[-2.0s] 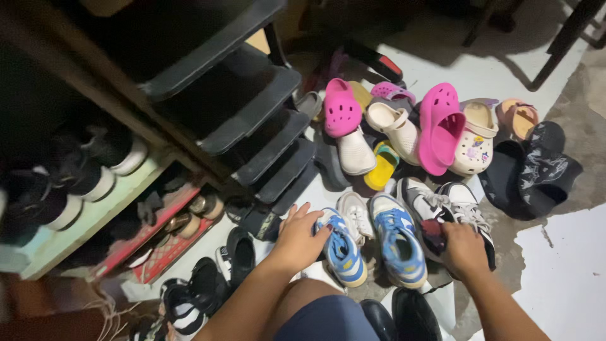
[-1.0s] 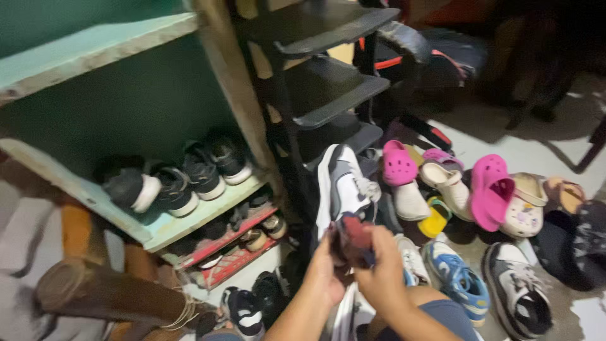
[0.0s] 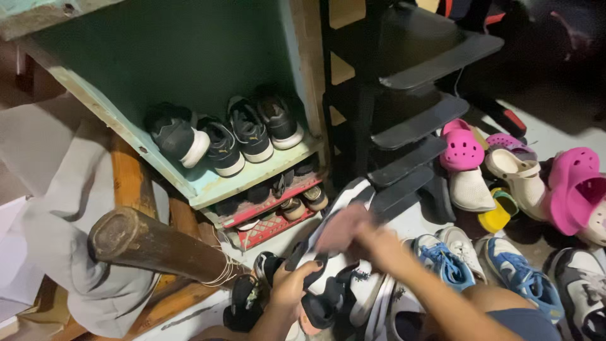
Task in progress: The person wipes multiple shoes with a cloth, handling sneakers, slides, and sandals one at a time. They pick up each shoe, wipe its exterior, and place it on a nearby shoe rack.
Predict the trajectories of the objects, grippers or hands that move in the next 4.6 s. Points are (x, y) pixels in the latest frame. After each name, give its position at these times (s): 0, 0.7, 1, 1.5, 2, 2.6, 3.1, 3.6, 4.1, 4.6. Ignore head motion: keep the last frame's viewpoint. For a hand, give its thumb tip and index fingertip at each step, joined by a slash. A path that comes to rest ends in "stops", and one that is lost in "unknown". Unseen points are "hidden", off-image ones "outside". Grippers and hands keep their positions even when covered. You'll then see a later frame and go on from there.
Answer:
red and navy cloth: (343, 228) (433, 162) (388, 195) (395, 187) (332, 246) (355, 250) (338, 228) (307, 243) (322, 229) (320, 234)
black and white sneaker: (329, 244) (335, 240) (328, 229) (323, 226) (288, 212) (326, 230) (299, 226) (282, 224) (295, 233) (291, 206)
left hand: (316, 265)/(317, 255) (301, 263)/(324, 260) (296, 260)/(319, 254) (291, 262)/(317, 259) (274, 251)/(296, 244) (310, 251)/(305, 248) (297, 253)/(311, 253) (285, 244)/(305, 234) (292, 247)/(320, 251) (302, 248)/(305, 246)
right hand: (358, 227)/(357, 241) (411, 191)/(411, 181) (413, 195)/(405, 204) (400, 197)/(390, 188) (341, 252)/(327, 249) (345, 257)/(337, 245) (353, 242)/(347, 239) (330, 284)/(314, 261) (338, 253)/(332, 231) (320, 279)/(321, 236)

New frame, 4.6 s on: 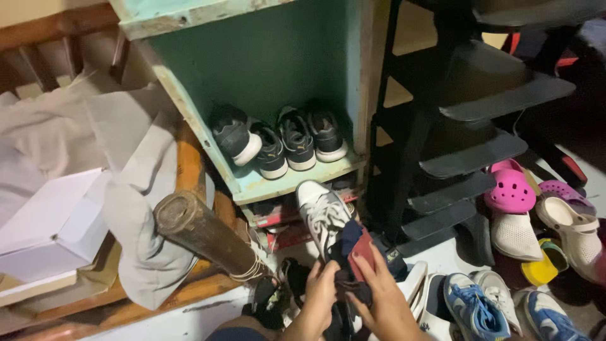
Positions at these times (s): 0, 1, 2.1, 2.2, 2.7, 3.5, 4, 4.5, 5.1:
red and navy cloth: (357, 254) (315, 90) (327, 109) (324, 133) (396, 221) outside outside outside outside
black and white sneaker: (327, 223) (313, 89) (318, 99) (326, 99) stops
left hand: (335, 265)/(338, 263) (329, 222)/(318, 211) (330, 222)/(325, 212) (333, 222)/(327, 211) (402, 247)/(386, 219) (573, 318)/(562, 279) outside/(577, 312) (574, 338)/(566, 318) (555, 302)/(535, 288)
right hand: (351, 298)/(358, 256) (311, 112)/(321, 81) (332, 115)/(328, 90) (336, 133)/(332, 110) (409, 233)/(401, 203) outside outside outside outside

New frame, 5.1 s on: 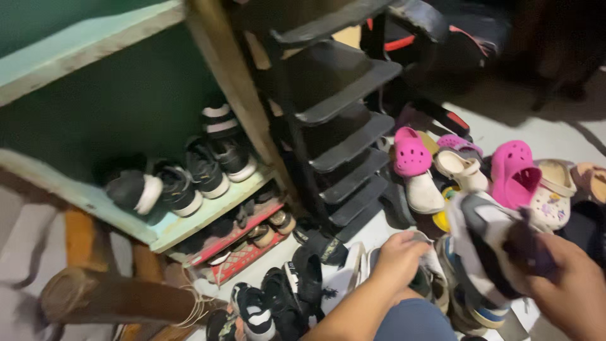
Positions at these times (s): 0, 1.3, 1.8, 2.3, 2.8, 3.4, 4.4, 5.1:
red and navy cloth: (526, 246) (278, 267) (295, 219) (321, 203) (305, 215) (244, 244) (268, 271) (271, 296)
black and white sneaker: (492, 246) (303, 247) (303, 263) (296, 267) (285, 257) (256, 270) (230, 257) (227, 249)
left hand: (430, 244)/(421, 234) (301, 291)/(286, 262) (301, 296)/(284, 265) (277, 282)/(271, 265) (276, 279)/(280, 280) (264, 276)/(271, 267) (237, 281)/(241, 286) (236, 286)/(218, 279)
right hand: (532, 270)/(532, 245) (301, 267)/(281, 256) (305, 237)/(304, 224) (334, 212)/(335, 222) (329, 221)/(326, 227) (278, 279)/(261, 255) (276, 281)/(263, 262) (273, 308)/(267, 286)

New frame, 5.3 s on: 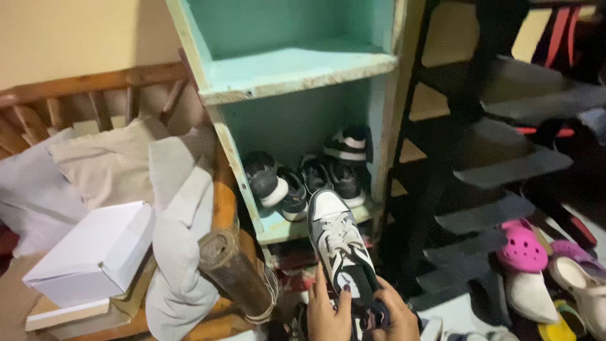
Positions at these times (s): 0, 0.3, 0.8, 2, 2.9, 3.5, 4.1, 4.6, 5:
red and navy cloth: (377, 313) (359, 270) (341, 209) (344, 145) (345, 174) (347, 192) (379, 252) (437, 280) (484, 303)
black and white sneaker: (341, 248) (335, 216) (326, 172) (319, 157) stops
left hand: (346, 291)/(320, 262) (346, 284)/(340, 242) (332, 218)/(321, 194) (327, 172)/(312, 156) (322, 170)/(306, 148) (328, 183)/(308, 161) (352, 235)/(337, 202) (392, 299)/(374, 254) (415, 328)/(401, 284)
right hand: (371, 315)/(375, 297) (354, 276)/(362, 257) (340, 216)/(344, 196) (348, 154)/(351, 136) (346, 182)/(350, 156) (347, 207)/(353, 181) (381, 258)/(376, 249) (443, 286)/(435, 275) (492, 310)/(485, 310)

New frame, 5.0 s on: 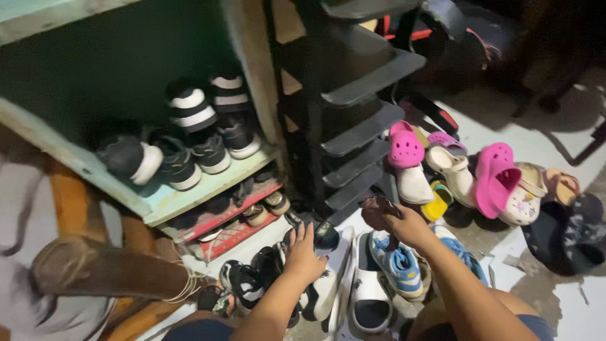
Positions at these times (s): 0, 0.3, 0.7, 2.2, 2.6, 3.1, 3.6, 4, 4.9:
red and navy cloth: (380, 214) (387, 222) (415, 263) (335, 208) (313, 209) (345, 214) (310, 232) (276, 244) (303, 202)
blue and white sneaker: (397, 263) (397, 263) (393, 252) (320, 264) (291, 250) (309, 245) (273, 247) (229, 266) (286, 244)
left hand: (326, 258)/(309, 222) (338, 267)/(324, 234) (342, 274)/(331, 243) (314, 279)/(319, 270) (282, 271)/(293, 265) (300, 277)/(296, 257) (272, 278)/(273, 264) (243, 280)/(248, 266) (278, 300)/(266, 267)
right hand: (386, 218)/(382, 219) (393, 228)/(389, 219) (395, 271)/(396, 269) (338, 232)/(326, 208) (324, 212)/(315, 223) (341, 226)/(319, 228) (300, 245)/(298, 225) (248, 258)/(252, 244) (299, 218)/(294, 196)

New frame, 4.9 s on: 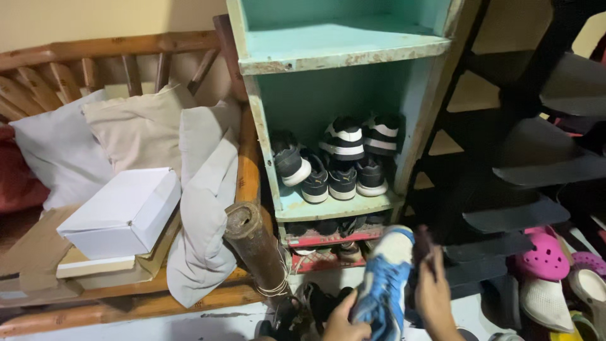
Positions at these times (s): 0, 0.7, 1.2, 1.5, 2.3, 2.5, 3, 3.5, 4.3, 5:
red and navy cloth: (425, 250) (402, 260) (379, 293) (356, 307) (335, 158) (331, 144) (323, 143) (324, 146) (448, 258) outside
blue and white sneaker: (385, 282) (375, 303) (352, 273) (331, 261) (319, 138) (315, 132) (311, 138) (313, 138) (326, 157) (326, 157)
left hand: (365, 328)/(359, 294) (362, 322)/(358, 282) (343, 306)/(335, 278) (334, 296)/(317, 278) (318, 157)/(310, 147) (314, 150)/(310, 147) (313, 156)/(306, 155) (315, 156)/(311, 156) (403, 260)/(395, 243) (508, 326)/(498, 314)
right hand: (417, 262)/(417, 242) (414, 272)/(410, 255) (378, 303)/(386, 285) (350, 308)/(359, 280) (324, 178)/(338, 149) (321, 161)/(331, 135) (314, 158)/(324, 132) (326, 156)/(331, 132) (451, 263)/(446, 238) outside

